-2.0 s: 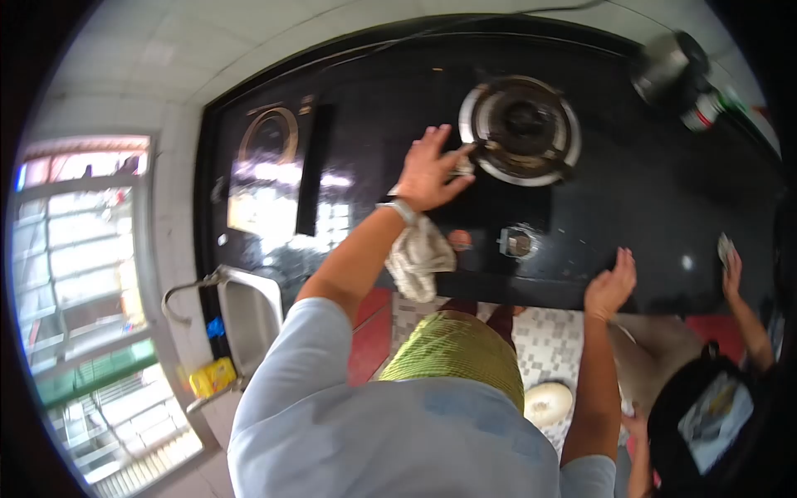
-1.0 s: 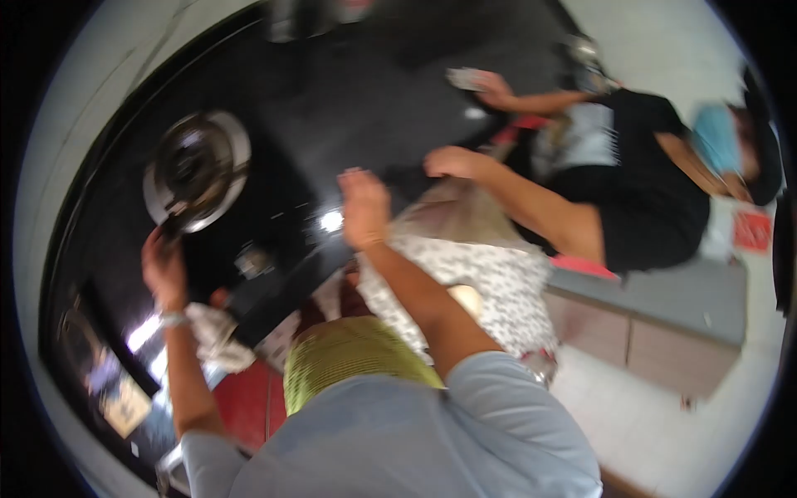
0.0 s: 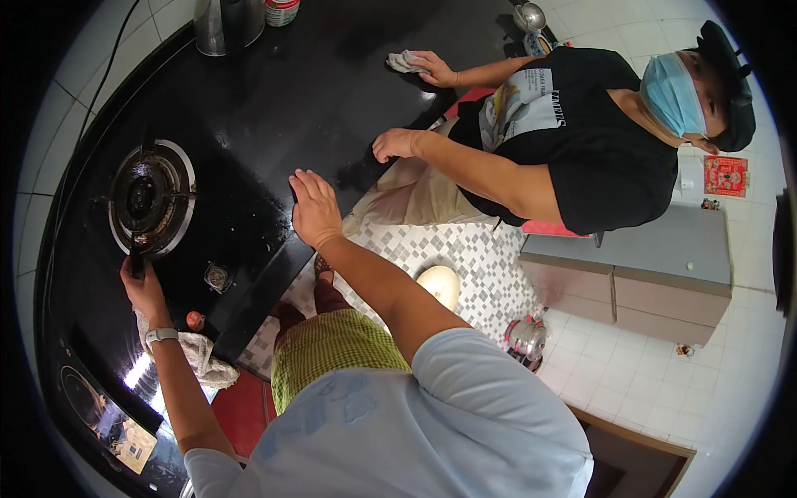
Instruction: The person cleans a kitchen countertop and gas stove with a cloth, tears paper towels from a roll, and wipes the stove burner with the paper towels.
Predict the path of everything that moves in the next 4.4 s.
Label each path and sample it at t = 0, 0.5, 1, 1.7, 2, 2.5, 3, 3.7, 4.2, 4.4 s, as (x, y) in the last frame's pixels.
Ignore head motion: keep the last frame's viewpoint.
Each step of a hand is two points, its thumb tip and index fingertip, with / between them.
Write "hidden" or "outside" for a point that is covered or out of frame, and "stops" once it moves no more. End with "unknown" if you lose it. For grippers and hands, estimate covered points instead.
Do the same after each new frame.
off-white cleaning cloth: (203, 359) (202, 359) (202, 360) (180, 350) (149, 351) (172, 361) (166, 343) (150, 308) (131, 343) (138, 338)
left hand: (144, 255)/(129, 254) (146, 258)/(129, 259) (148, 259)/(140, 263) (142, 275)/(133, 273) (137, 277)/(131, 274) (145, 259)/(144, 269) (184, 235)/(178, 230) (136, 281)/(129, 273) (137, 266)/(134, 258) (107, 303)/(107, 300)

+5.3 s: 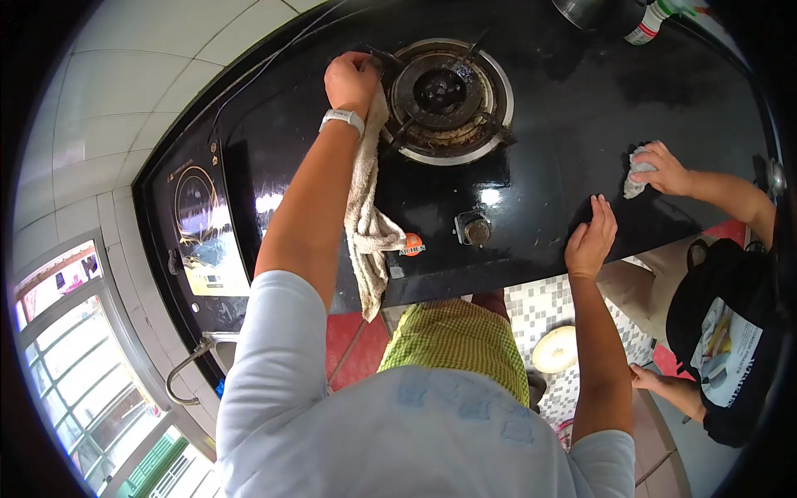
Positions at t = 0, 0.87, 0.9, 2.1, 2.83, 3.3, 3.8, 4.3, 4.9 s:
left hand: (368, 58)/(365, 58) (371, 89)/(364, 89) (370, 95)/(363, 95) (402, 320)/(392, 302) (573, 322)/(593, 307) (610, 359)/(625, 349) (594, 355)/(609, 345) (554, 350)/(569, 335) (420, 341)/(420, 323)

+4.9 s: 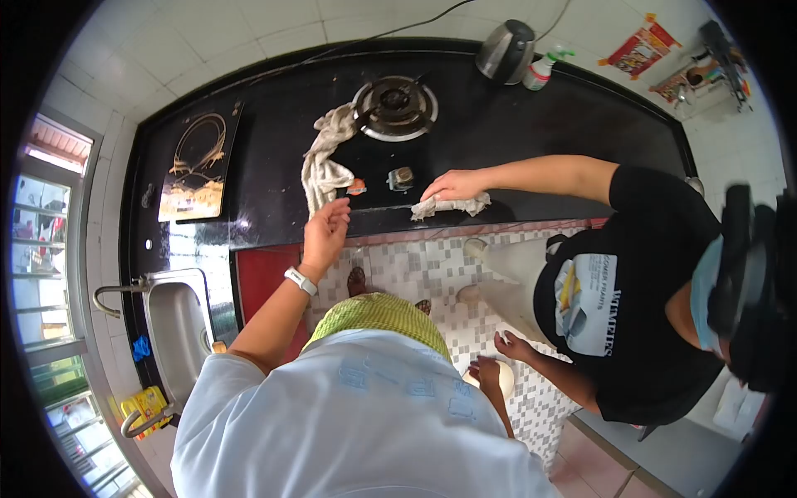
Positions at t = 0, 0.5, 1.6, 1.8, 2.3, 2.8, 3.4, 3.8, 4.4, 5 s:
off-white cleaning cloth: (324, 159) (324, 159) (350, 162) (420, 132) (433, 81) (412, 82) (409, 80) (440, 88) (445, 94) (390, 59)
left hand: (348, 218)/(350, 203) (282, 170)/(282, 161) (298, 144)/(299, 133) (303, 140)/(300, 126) (307, 139)/(302, 123) stops
right hand: (479, 357)/(474, 356) (354, 206)/(352, 202) (366, 138)/(368, 132) (437, 108)/(433, 106) (435, 61)/(437, 55) (382, 79)/(377, 75) (381, 76)/(376, 72) (420, 77)/(422, 74) (436, 77)/(432, 77) (342, 83)/(336, 79)

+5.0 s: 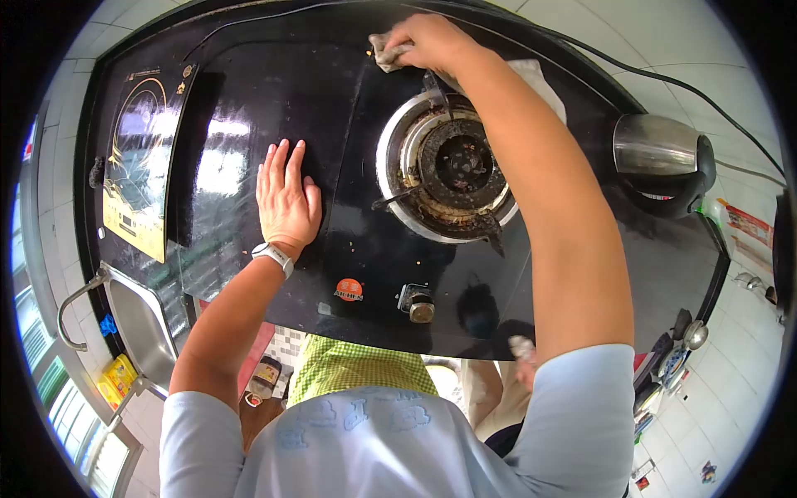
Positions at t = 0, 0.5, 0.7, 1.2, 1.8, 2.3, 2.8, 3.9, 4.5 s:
off-white cleaning cloth: (523, 77) (551, 146) (545, 145) (545, 145) (545, 145) (544, 127) (558, 182) (598, 204) (563, 241)
left hand: (306, 178)/(299, 140) (304, 177)/(297, 140) (301, 178)/(295, 140) (303, 178)/(296, 140) (285, 238)/(315, 240) (245, 335)/(242, 324) (254, 378)/(261, 376) (313, 438)/(313, 434) (312, 441)/(313, 433)
right hand: (403, 62)/(392, 47) (542, 103)/(535, 98) (509, 86)/(505, 76) (544, 94)/(532, 80) (316, 289)/(314, 262) (543, 135)/(549, 97) (535, 163)/(540, 154) (603, 169)/(597, 165) (579, 230)/(572, 227)

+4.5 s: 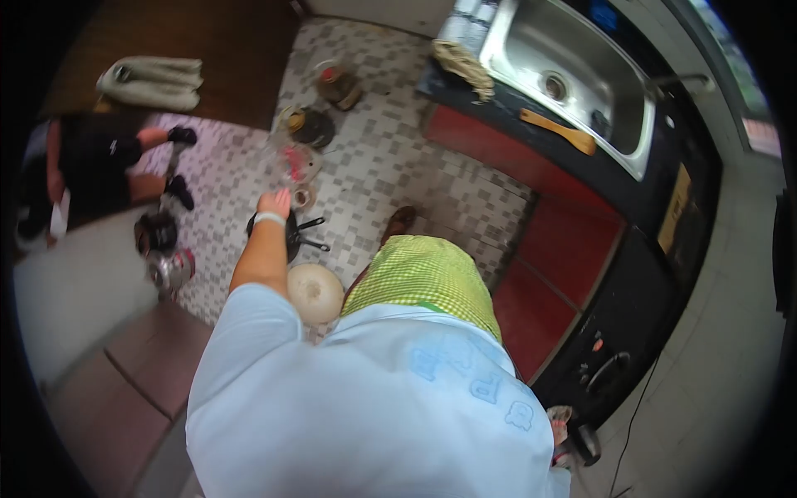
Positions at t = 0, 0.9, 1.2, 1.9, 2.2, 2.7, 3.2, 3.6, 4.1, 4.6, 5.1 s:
off-white cleaning cloth: (559, 418) (561, 420) (570, 434) (648, 364) (633, 307) (641, 316) (614, 323) (637, 323) (590, 327) (581, 388) (586, 358)
left hand: (268, 188)/(275, 185) (546, 198)/(542, 197) (620, 251)/(619, 251) (647, 295)/(642, 295) (646, 281)/(644, 281) (645, 279)/(643, 278) (630, 310)/(632, 310) (649, 285)/(649, 288) (630, 289)/(633, 291) (625, 308)/(629, 313) (626, 300)/(630, 306)
right hand: (568, 424)/(567, 420) (561, 438)/(560, 434) (567, 457)/(569, 451) (654, 409)/(657, 394) (629, 313)/(636, 313) (639, 324)/(644, 322) (615, 324)/(613, 328) (648, 307)/(649, 305) (592, 315)/(604, 315) (581, 390)/(589, 391) (611, 354)/(609, 364)

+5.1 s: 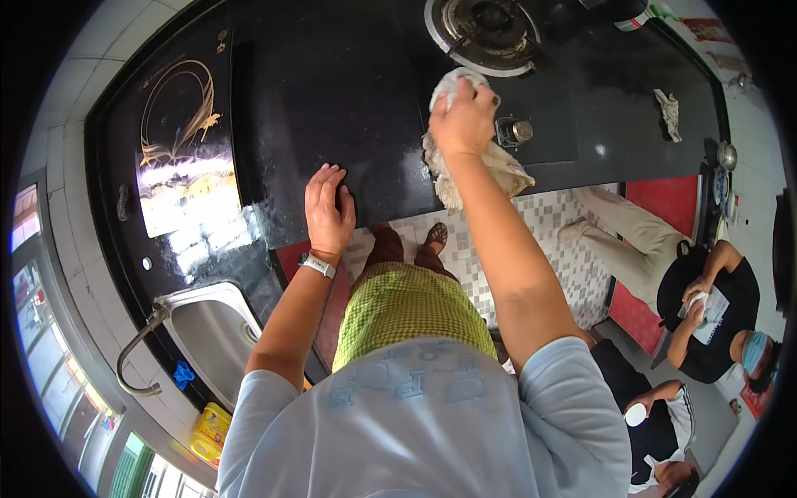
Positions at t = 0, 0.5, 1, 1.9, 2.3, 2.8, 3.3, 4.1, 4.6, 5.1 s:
off-white cleaning cloth: (473, 156) (487, 181) (538, 118) (451, 169) (329, 128) (313, 89) (308, 24) (307, 19) (362, 16) (357, 46)
left hand: (341, 187)/(342, 171) (355, 183)/(359, 161) (357, 184)/(363, 163) (378, 221)/(373, 180) (302, 124)/(312, 104) (302, 92)/(260, 62) outside (281, 2)/outside outside (363, 27)/(361, 3)
right hand: (444, 100)/(463, 82) (467, 205)/(461, 189) (544, 117)/(531, 97) (464, 139)/(464, 125) (343, 104)/(350, 83) (413, 155)/(405, 129) (587, 154)/(595, 141) unknown

